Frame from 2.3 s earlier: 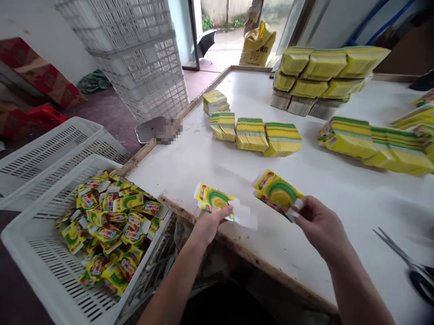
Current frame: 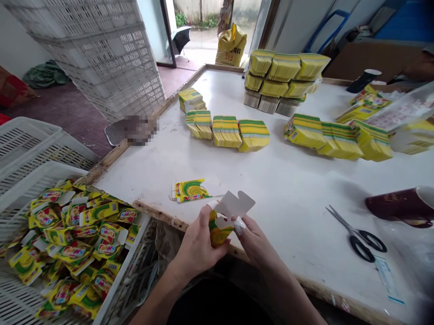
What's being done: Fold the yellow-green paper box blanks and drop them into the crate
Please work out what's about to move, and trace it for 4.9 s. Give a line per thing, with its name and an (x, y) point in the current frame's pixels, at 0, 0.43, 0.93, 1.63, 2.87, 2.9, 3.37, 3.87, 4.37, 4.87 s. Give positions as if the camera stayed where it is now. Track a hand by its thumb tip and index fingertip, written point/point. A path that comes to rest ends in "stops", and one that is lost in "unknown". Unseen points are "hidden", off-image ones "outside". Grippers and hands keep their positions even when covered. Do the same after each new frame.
yellow-green paper box blank: (221, 224) (223, 226) (215, 222) (62, 230) (75, 244) stops
yellow-green paper box blank: (193, 190) (193, 190) (193, 190) (192, 190) (188, 212) (189, 213) (192, 215) (199, 217) (195, 216) (193, 216)
left hand: (226, 238)/(216, 204) (227, 244)/(222, 210) (215, 236)/(210, 212) (82, 230)/(117, 214) (177, 216)/(191, 204) (181, 217)/(192, 204) (205, 209)/(192, 203) (223, 217)/(202, 210) (209, 210)/(195, 202) (190, 218)/(194, 205)
right hand: (231, 212)/(219, 205) (225, 229)/(218, 203) (229, 231)/(219, 220) (210, 196)/(207, 188) (196, 239)/(205, 227) (197, 238)/(206, 227) (208, 234)/(210, 235) (220, 206)/(208, 207) (287, 221)/(283, 227) (214, 232)/(208, 224)

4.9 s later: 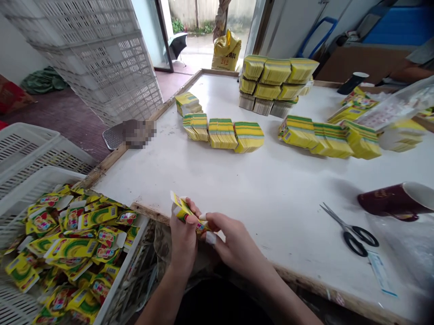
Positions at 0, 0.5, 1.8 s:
yellow-green paper box blank: (190, 215) (209, 202) (208, 229)
left hand: (187, 216)/(191, 205) (183, 209)/(179, 191) (217, 228)/(209, 208)
right hand: (211, 231)/(204, 223) (234, 207)/(224, 208) (214, 232)/(201, 206)

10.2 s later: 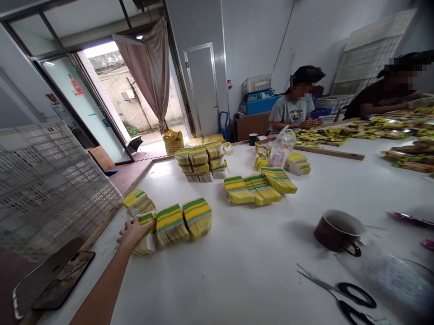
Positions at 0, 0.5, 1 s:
stack of yellow-green box blanks: (144, 233) (135, 306) outside
left hand: (146, 223)/(138, 219) (138, 293)/(129, 276) outside/(139, 288)

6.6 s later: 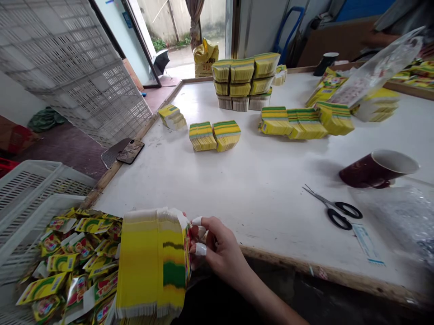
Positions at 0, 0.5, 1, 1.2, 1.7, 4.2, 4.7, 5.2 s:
stack of yellow-green box blanks: hidden hidden (203, 295) (205, 294) (210, 296) (188, 190) (195, 198) (191, 197)
thin rubber band: hidden (197, 235) (224, 212) (226, 219) (250, 202) hidden hidden hidden
right hand: (193, 246)/(191, 227) (204, 234)/(198, 239) (229, 208)/(230, 209) (231, 206)/(233, 209) (251, 200)/(252, 207) (198, 209)/(188, 193) (198, 206)/(191, 195) (193, 201)/(193, 195)

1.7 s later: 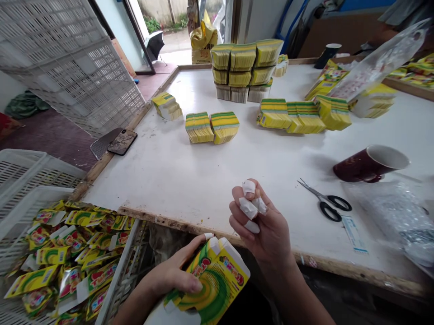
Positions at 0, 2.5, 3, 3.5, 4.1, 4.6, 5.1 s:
stack of yellow-green box blanks: (205, 287) (184, 183) (190, 191) (186, 190) (190, 194) (181, 195) (186, 189)
yellow-green paper box blank: hidden hidden hidden hidden hidden (175, 187) (164, 250)
right hand: (251, 194)/(251, 201) (193, 202)/(183, 186) (194, 200)/(186, 188) (189, 194)/(189, 188) (194, 182)/(189, 170) (200, 201)/(188, 182) (183, 263)/(181, 238)

